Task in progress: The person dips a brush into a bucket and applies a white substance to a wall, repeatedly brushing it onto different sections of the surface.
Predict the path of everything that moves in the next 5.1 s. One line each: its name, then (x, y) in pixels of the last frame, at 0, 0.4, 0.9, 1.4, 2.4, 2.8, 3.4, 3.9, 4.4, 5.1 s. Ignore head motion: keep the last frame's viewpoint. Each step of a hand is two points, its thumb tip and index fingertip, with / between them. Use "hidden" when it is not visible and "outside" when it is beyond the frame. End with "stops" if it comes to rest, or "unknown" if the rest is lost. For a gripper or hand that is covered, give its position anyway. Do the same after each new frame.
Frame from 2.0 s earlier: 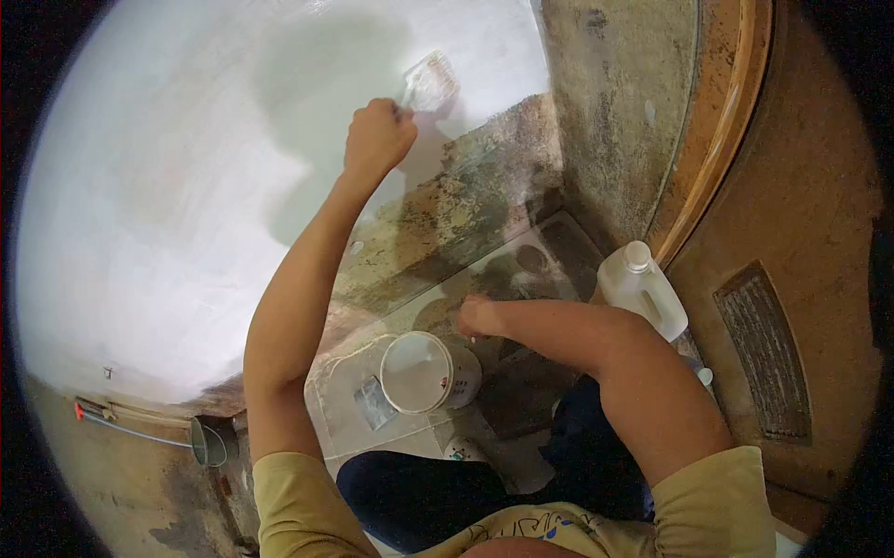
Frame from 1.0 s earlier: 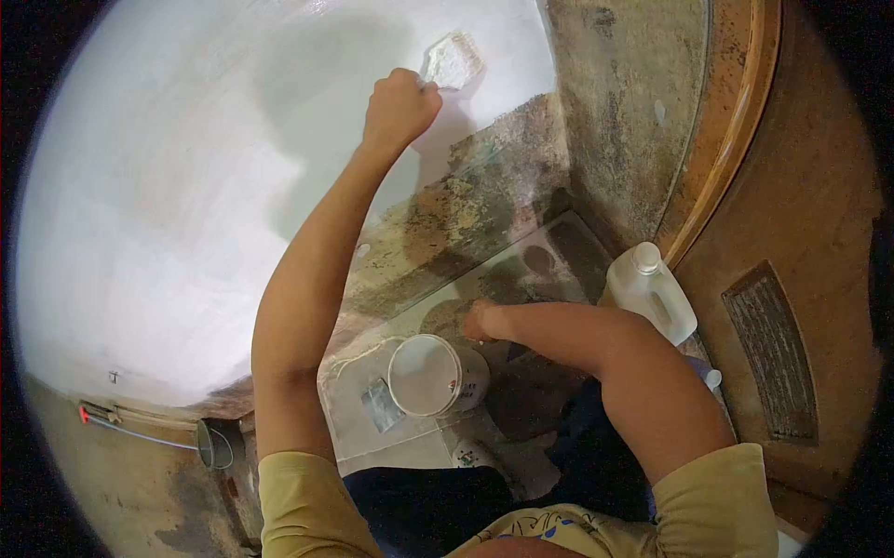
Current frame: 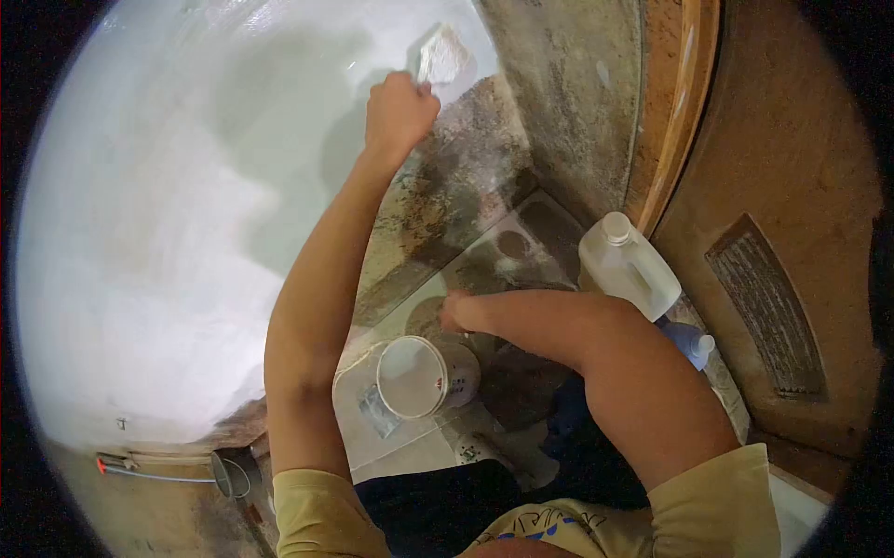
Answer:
wide paint brush coated in white: (440, 59) (461, 25) (463, 42) (453, 25) (460, 69) (421, 96) (365, 144) (416, 107) (341, 218) (422, 275)
left hand: (426, 82)/(411, 92) (451, 49)/(437, 54) (458, 69)/(445, 69) (448, 54)/(437, 54) (456, 87)/(439, 90) (440, 90)/(432, 89) (352, 171)/(345, 179) (412, 132)/(401, 142) (330, 247)/(328, 260) (411, 301)/(404, 299)
right hand: (472, 322)/(458, 321) (461, 326)/(456, 322) (457, 341)/(444, 337) (460, 339)/(447, 338) (474, 317)/(471, 315) (482, 330)/(481, 328) (479, 319)/(478, 321) (496, 328)/(491, 321) (487, 324)/(485, 320) (527, 315)/(525, 312)

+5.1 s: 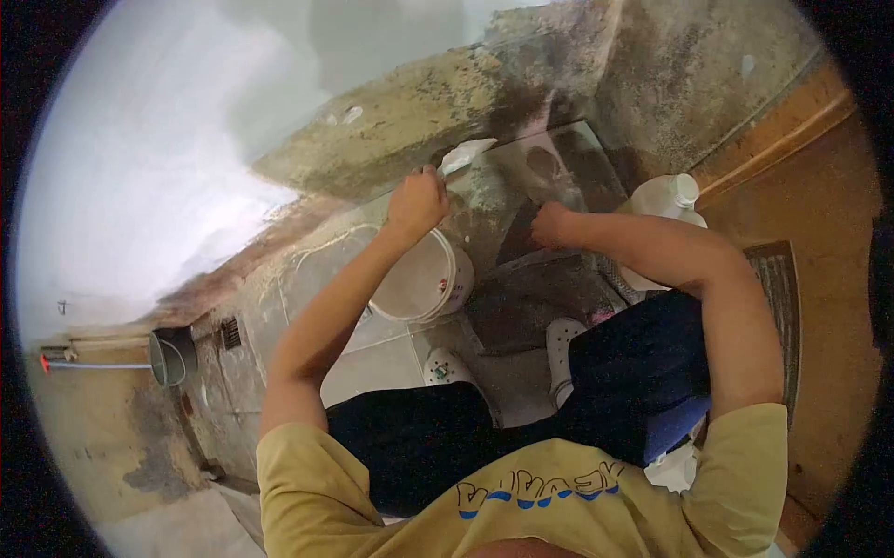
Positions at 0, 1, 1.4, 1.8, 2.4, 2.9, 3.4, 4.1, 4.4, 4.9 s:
wide paint brush coated in white: (461, 156) (471, 149) (446, 164) (451, 163) (406, 116) (396, 132) (362, 127) (230, 178) (127, 85) (97, 115)
left hand: (439, 182)/(429, 178) (448, 177)/(433, 166) (427, 191)/(413, 180) (432, 185)/(418, 178) (395, 160)/(385, 151) (388, 173)/(378, 164) (361, 161)/(353, 158) (253, 209)/(256, 207) (145, 110)/(153, 105) (114, 129)/(135, 115)
right hand: (552, 239)/(548, 235) (554, 241)/(553, 235) (540, 248)/(542, 245) (533, 244)/(528, 238) (528, 242)/(530, 238) (505, 239)/(505, 235) (511, 234)/(507, 230) (532, 272)/(531, 270) (542, 252)/(541, 250) (536, 232)/(534, 229)

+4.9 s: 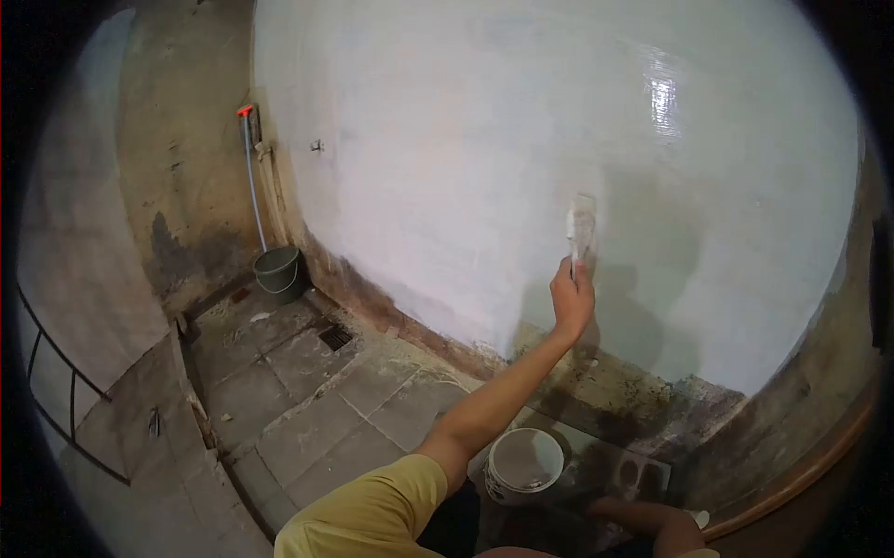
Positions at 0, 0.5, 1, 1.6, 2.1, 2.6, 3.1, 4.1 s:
wide paint brush coated in white: (577, 230) (598, 235) (615, 248) (521, 97) (496, 35) (614, 49) (452, 35) hidden
left hand: (579, 257)/(582, 263) (590, 264)/(591, 264) (604, 278)/(596, 267) (531, 126)/(539, 142) (486, 28)/(492, 27) (625, 52)/(612, 55) (478, 18)/(480, 22) (527, 20)/(536, 28)
right hand: (592, 505)/(592, 504) (605, 497)/(605, 495) (597, 499)/(597, 495) (613, 491)/(616, 488) (640, 467)/(646, 467) (619, 463)/(633, 464) (612, 458)/(622, 455) (609, 452)/(619, 450)

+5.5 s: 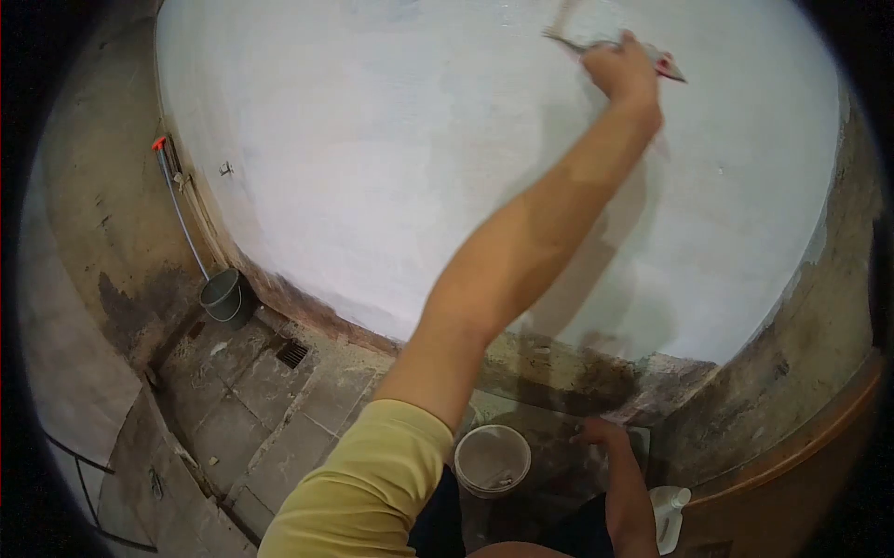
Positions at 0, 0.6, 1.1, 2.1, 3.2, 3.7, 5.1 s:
wide paint brush coated in white: (596, 28) (493, 3) (654, 64) (637, 58) (609, 273) (597, 273) (621, 346)
left hand: (619, 30)/(622, 47) outside (681, 69)/(687, 85) (659, 55)/(661, 61) (582, 300)/(583, 285) (585, 307)/(578, 295) (598, 358)/(594, 351)
right hand: (573, 441)/(582, 432) (565, 438)/(575, 427) (562, 439)/(574, 430) (561, 435)/(571, 425) (569, 456)/(578, 447) (544, 459)/(546, 448) (534, 460)/(535, 455)

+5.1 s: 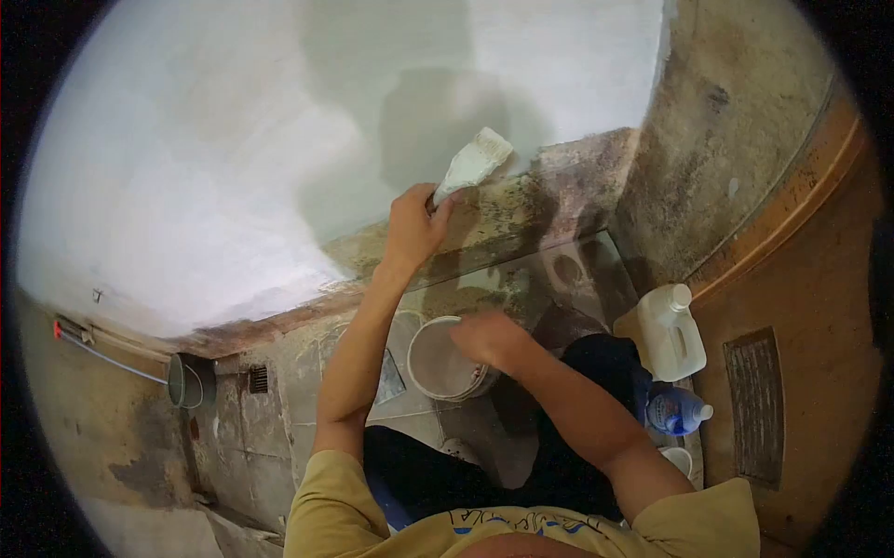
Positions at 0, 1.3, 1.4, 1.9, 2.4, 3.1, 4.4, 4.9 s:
wide paint brush coated in white: (472, 163) (556, 176) (552, 176) (553, 169) (554, 160) (565, 221) (589, 158) (594, 206)
left hand: (451, 194)/(442, 189) (553, 198)/(549, 217) (553, 198)/(550, 216) (558, 183)/(564, 195) (539, 164)/(538, 163) (552, 241)/(552, 251) (590, 162)/(589, 166) (595, 230)/(586, 233)
right hand: (470, 346)/(470, 338) (481, 376)/(481, 374) (483, 378)/(483, 378) (523, 362)/(523, 362) (513, 380)/(512, 377) (499, 418)/(498, 414) (508, 342)/(504, 332) (508, 372)/(504, 361)

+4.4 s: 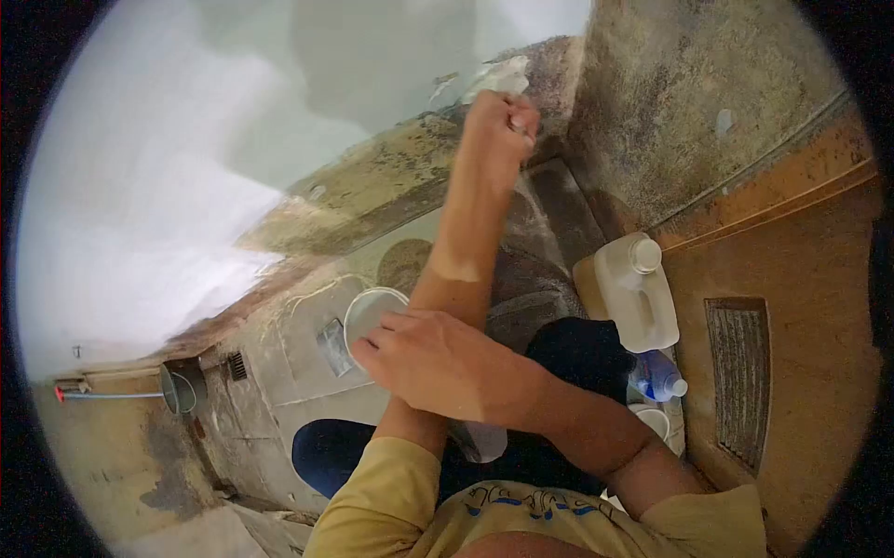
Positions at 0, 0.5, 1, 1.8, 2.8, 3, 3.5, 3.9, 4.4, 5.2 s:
wide paint brush coated in white: (503, 82) (521, 143) (536, 85) (546, 125) (533, 75) (473, 95) (462, 119) (408, 130) (376, 201) hidden
left hand: (505, 88)/(503, 93) (522, 177)/(514, 179) (553, 111)/(554, 118) (568, 156)/(572, 172) (527, 106)/(513, 100) (465, 127)/(451, 122) (447, 155)/(435, 147) (401, 167)/(390, 162) (358, 231)/(347, 234) (393, 326)/(394, 324)
right hand: (386, 366)/(382, 352) (394, 398)/(389, 384) (421, 383)/(419, 366) (379, 387)/(376, 371) (333, 397)/(331, 387) (334, 395)/(333, 385) (335, 387)/(335, 374) (327, 379)/(325, 369) (349, 411)/(344, 402) (433, 446)/(429, 432)

